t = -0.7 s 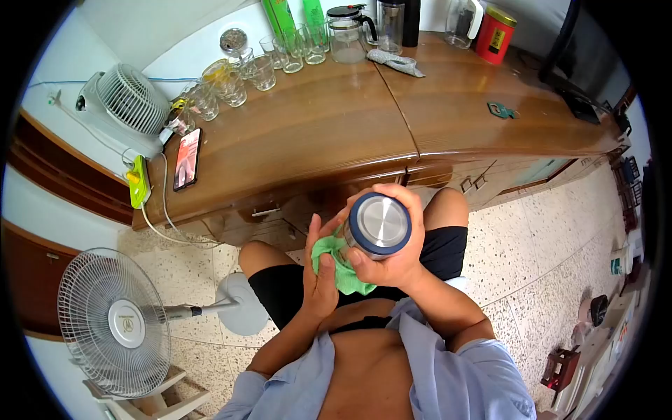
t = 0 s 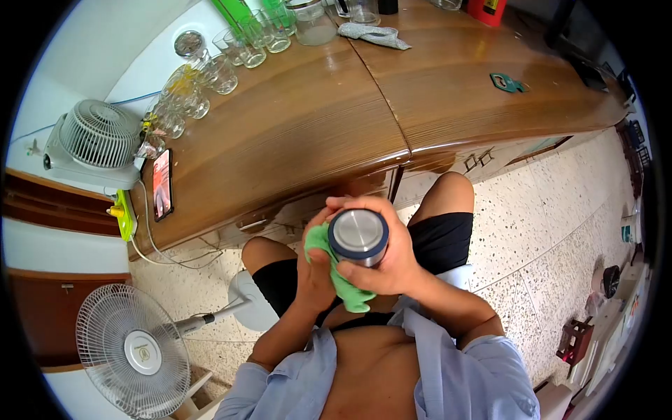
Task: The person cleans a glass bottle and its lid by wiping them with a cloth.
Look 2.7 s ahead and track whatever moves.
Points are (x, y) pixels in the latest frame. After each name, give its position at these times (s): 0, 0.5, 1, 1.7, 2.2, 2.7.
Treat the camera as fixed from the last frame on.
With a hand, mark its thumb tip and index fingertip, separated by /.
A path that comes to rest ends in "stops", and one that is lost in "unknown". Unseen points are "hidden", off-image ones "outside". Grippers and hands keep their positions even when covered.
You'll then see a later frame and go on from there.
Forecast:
clear glass bottle with steel and blue lid: (357, 248) (367, 256) (257, 167) (208, 53) (258, 13) (244, 48)
light green cloth: (338, 273) (353, 295) (249, 230) (182, 82) (268, 58) (232, 80)
left hand: (316, 249)/(330, 209) (328, 282)/(375, 254) (276, 212)/(251, 135) (131, 74)/(169, 32) (223, 42)/(260, 25) (185, 51)/(235, 29)
right hand: (341, 269)/(348, 203) (370, 257)/(349, 177) (251, 210)/(278, 49) (212, 87)/(234, 39) (263, 39)/outside (244, 76)/(259, 23)

